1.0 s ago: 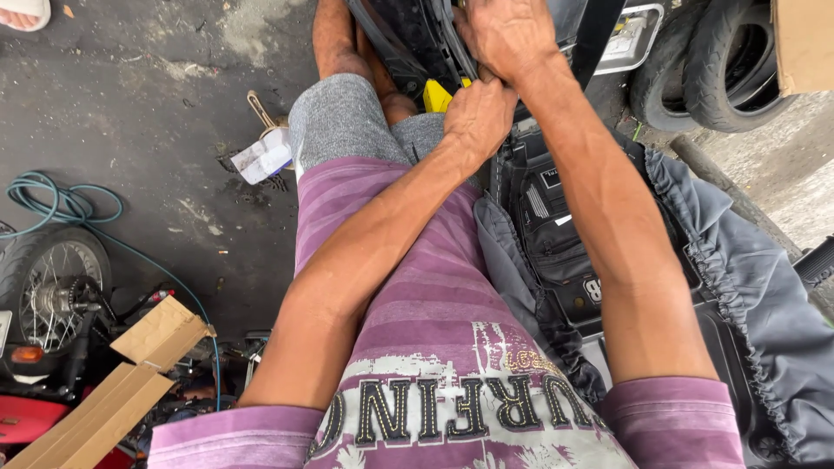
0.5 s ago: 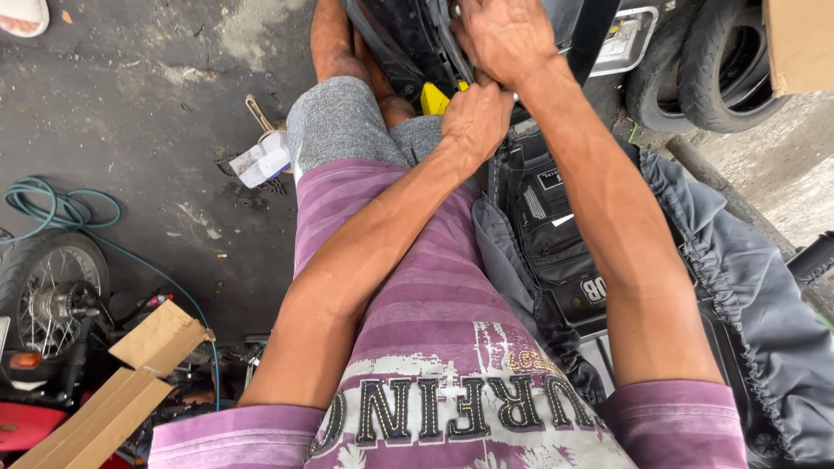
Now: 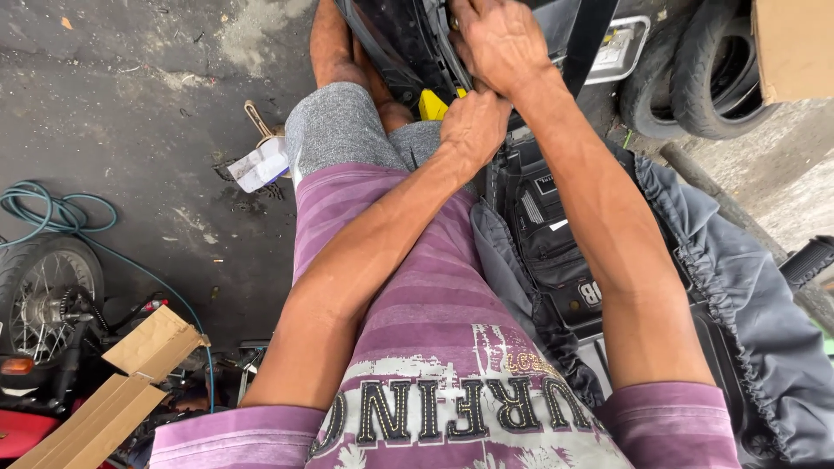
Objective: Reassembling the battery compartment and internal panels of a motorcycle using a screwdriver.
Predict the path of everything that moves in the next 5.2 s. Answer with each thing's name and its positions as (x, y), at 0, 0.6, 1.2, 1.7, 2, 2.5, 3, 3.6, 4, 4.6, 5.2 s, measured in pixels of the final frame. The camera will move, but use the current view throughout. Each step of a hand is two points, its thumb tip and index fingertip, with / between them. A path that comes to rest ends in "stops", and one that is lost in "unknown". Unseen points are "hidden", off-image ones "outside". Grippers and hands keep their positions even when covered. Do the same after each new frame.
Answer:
left hand: (491, 111)/(498, 118) (494, 108)/(501, 107) (495, 103)/(503, 72) (502, 104)/(507, 74) stops
right hand: (461, 26)/outside (463, 26)/outside outside outside (582, 21)/outside (568, 6)/outside (575, 0)/outside (579, 14)/outside (612, 11)/outside (565, 7)/outside (572, 3)/outside

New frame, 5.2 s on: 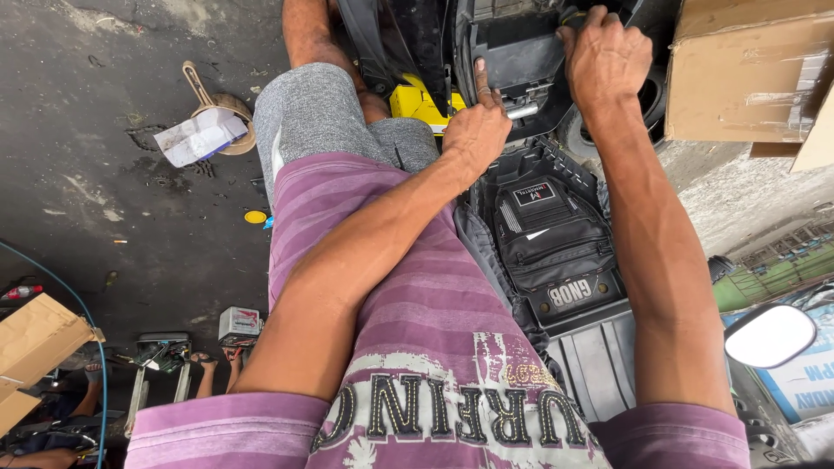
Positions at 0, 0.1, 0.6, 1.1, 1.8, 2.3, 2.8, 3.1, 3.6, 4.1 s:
screwdriver with a yellow and black handle: (572, 20) (571, 17) (572, 18) (569, 19) (563, 19) (563, 19) (561, 20) (559, 17) (454, 106) (319, 196)
left hand: (488, 119)/(493, 92) (488, 118)/(494, 91) (488, 118)/(493, 92) (488, 117)/(493, 91) (483, 118)/(491, 92) (480, 117)/(489, 91) (478, 118)/(487, 92) (473, 118)/(485, 89) (393, 130)/(407, 114) (342, 209)/(366, 183)
right hand: (562, 36)/outside (579, 47)/outside (569, 35)/(601, 11) (578, 43)/outside (551, 30)/(591, 15) (565, 38)/(588, 8) (553, 34)/(593, 9) (558, 26)/(582, 23) (509, 117)/(498, 93) (273, 170)/(302, 153)

